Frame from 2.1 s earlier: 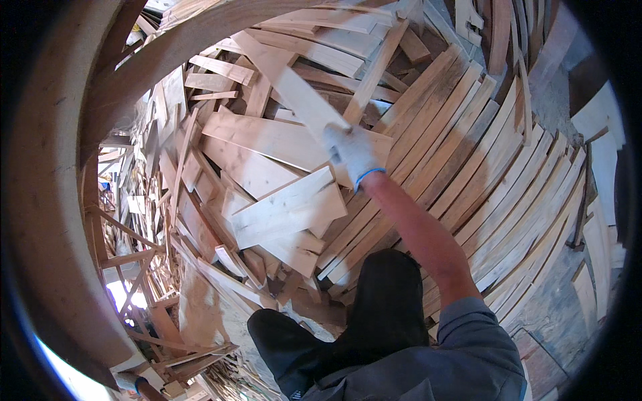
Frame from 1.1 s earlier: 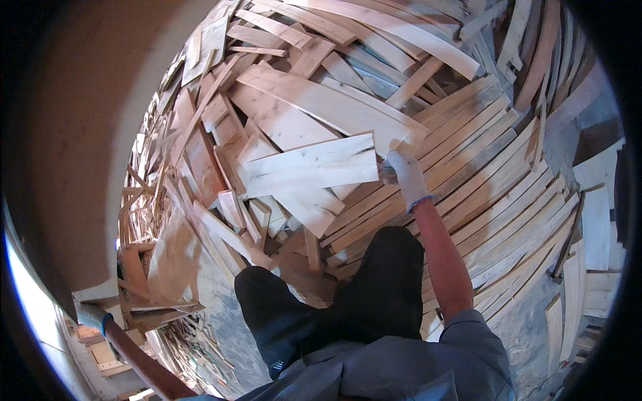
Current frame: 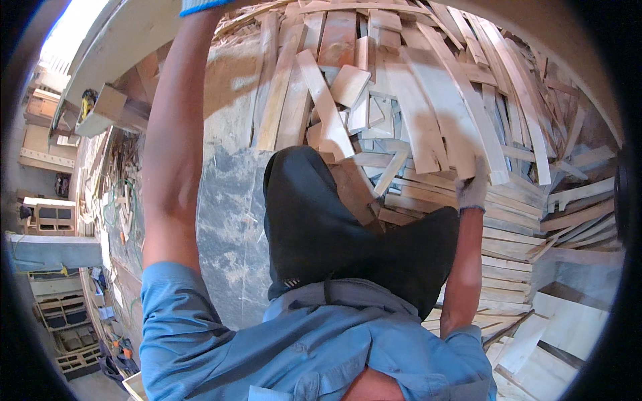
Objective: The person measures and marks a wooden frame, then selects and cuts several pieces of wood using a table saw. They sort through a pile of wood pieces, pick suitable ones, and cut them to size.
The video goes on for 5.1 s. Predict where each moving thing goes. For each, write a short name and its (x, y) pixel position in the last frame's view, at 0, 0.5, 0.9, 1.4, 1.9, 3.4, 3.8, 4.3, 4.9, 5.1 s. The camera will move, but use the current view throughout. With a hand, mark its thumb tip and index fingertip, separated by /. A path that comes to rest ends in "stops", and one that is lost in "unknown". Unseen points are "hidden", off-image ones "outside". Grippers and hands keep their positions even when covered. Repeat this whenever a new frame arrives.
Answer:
narrow wooden slat: (323, 103) (319, 105) (315, 98) (378, 75) (412, 92) stops
thick reddish plank: (338, 40) (338, 40) (338, 40) (338, 40) (338, 40) (343, 32) (318, 31) (318, 31) (311, 26) (300, 30)
thick wide tan plank: hidden hidden hidden hidden hidden (375, 51) (375, 51) (355, 56) (331, 40) (313, 44)
right hand: (480, 158)/(471, 154) (337, 146)/(341, 162) (330, 117)/(330, 132) (405, 113)/(400, 119) (439, 144)/(446, 145) (437, 142)/(445, 145) (438, 142)/(446, 143) (436, 139)/(444, 142) stops

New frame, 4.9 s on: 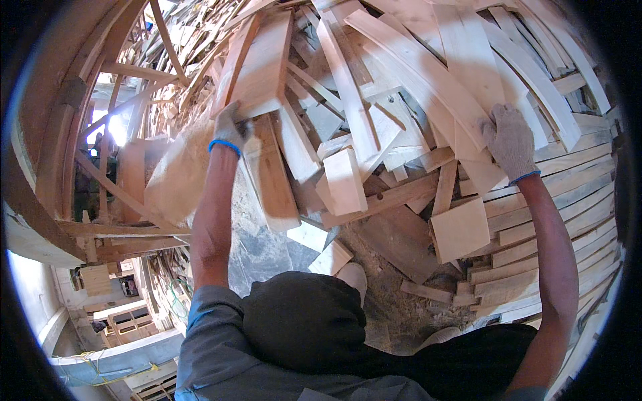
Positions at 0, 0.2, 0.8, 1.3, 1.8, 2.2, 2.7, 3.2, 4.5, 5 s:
thick reddish plank: (231, 62) (223, 73) stops
thick wide tan plank: (263, 65) (251, 84) stops
thick pale wooden batten: (348, 88) (348, 88) (345, 106) (371, 67) (378, 70) stops
short flat wood offcut: hidden hidden hidden hidden (322, 70) (322, 70) (308, 71) (287, 48) (343, 83) (299, 109)
left hand: (236, 101)/(239, 105) (214, 125)/(216, 127) (343, 78)/(343, 80) (420, 74)/(410, 55) (352, 101)/(346, 101) (326, 122)/(321, 122) (326, 77)/(333, 78) (280, 53)/(281, 56) (371, 101)/(372, 90) (335, 88)/(333, 93)
right hand: (484, 121)/(496, 120) (480, 120)/(492, 119) (464, 134)/(474, 99) (482, 121)/(490, 94) (484, 125)/(490, 95) (483, 125)/(489, 92) (483, 128)/(488, 95) (481, 123)/(488, 92) (481, 122)/(488, 93) (487, 121)/(492, 93)

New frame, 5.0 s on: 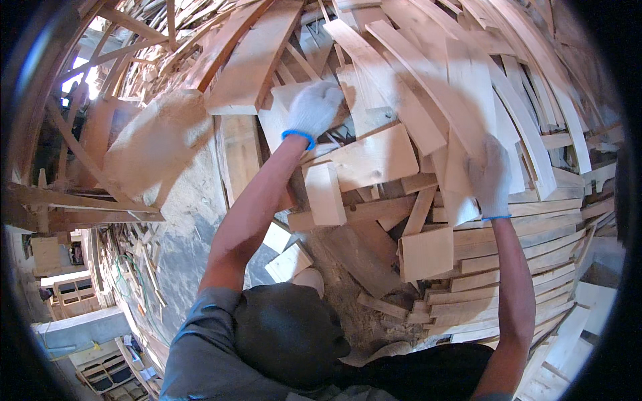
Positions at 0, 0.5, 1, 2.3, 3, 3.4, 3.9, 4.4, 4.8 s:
wide pale board with a split end: (470, 88) (470, 88) (470, 88) (470, 88) (470, 88) (470, 88) (461, 124) (487, 237) (435, 388)
narrow wooden slat: (433, 80) (433, 80) (433, 80) (433, 80) (433, 80) (458, 95) (424, 95) (424, 95) hidden
medium pale wooden board: (361, 98) (362, 88) (353, 114) (333, 74) (307, 71) (307, 71) (307, 71) (307, 71) hidden
left hand: (336, 90)/(332, 94) (358, 98)/(353, 105) (367, 78)/(369, 90) (321, 63)/(320, 67) (352, 145)/(354, 135) (349, 146)/(351, 135) (346, 148)/(349, 136) (383, 245)/(386, 234) (398, 366)/(403, 356)
right hand: (474, 158)/(486, 135) (482, 155)/(492, 133) (481, 148)/(497, 130) (484, 153)/(495, 132) (508, 142)/(504, 151) (467, 151)/(474, 154) (479, 165)/(485, 178) (463, 305)/(454, 307) outside

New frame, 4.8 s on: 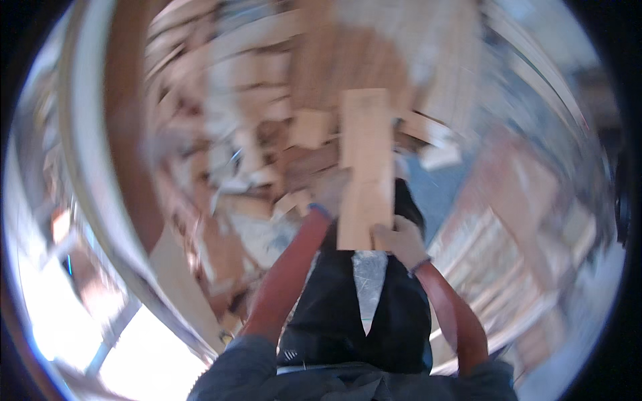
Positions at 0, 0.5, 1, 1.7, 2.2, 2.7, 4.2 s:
wide pale board with a split end: (365, 168) (451, 213) (448, 267) (504, 277) (501, 272) (493, 268) (493, 267)
left hand: (345, 182)/(347, 174) (447, 224)/(446, 224) (483, 281)/(477, 275) (552, 291)/(550, 281) (548, 295)/(544, 285) (546, 300)/(545, 283) (544, 292)/(545, 280)
right hand: (376, 225)/(379, 227) (421, 251)/(408, 245) (426, 300)/(417, 295) (484, 301)/(477, 304) (488, 300)/(485, 302) (483, 299)/(477, 299) (482, 299)/(479, 298)

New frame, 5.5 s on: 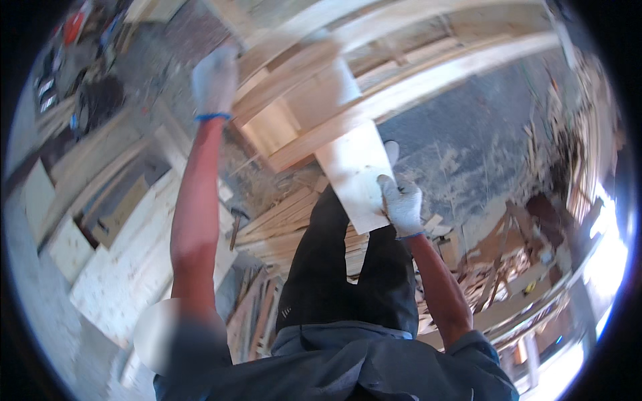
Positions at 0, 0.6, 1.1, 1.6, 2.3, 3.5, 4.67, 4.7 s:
wide pale board with a split end: (339, 140) (416, 169) (507, 159) (548, 177) (553, 215) (539, 245) stops
left hand: (226, 49)/(228, 52) (204, 47)/(193, 46) (493, 178)/(485, 169) (548, 157)/(539, 160) (562, 189)/(555, 179) (543, 219)/(534, 219) (541, 225)/(537, 222) (540, 225)/(536, 222)
right hand: (381, 179)/(381, 189) (426, 218)/(418, 225) (495, 219)/(480, 220) (545, 227)/(541, 221) (545, 255)/(540, 250) (537, 277)/(532, 268) (515, 267)/(513, 257) (515, 268)/(513, 259)

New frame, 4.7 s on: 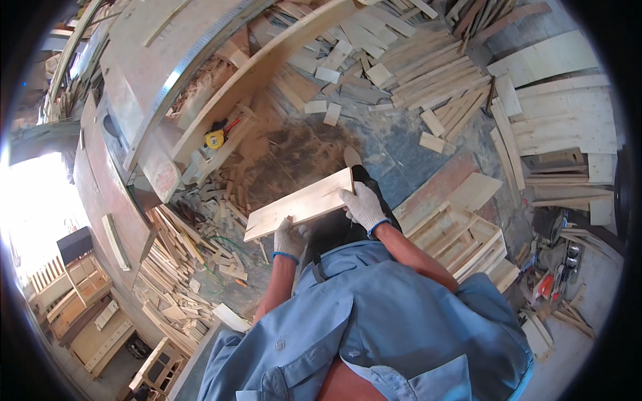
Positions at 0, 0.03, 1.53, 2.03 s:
wide pale board with a split end: (299, 206) (298, 205) (273, 195) (237, 194)
left hand: (287, 216)/(294, 215) (288, 215)/(295, 214) (275, 204)/(277, 204) (236, 202)/(249, 198)
right hand: (344, 191)/(345, 194) (344, 191)/(344, 193) (329, 166)/(328, 173) (301, 148)/(297, 151)

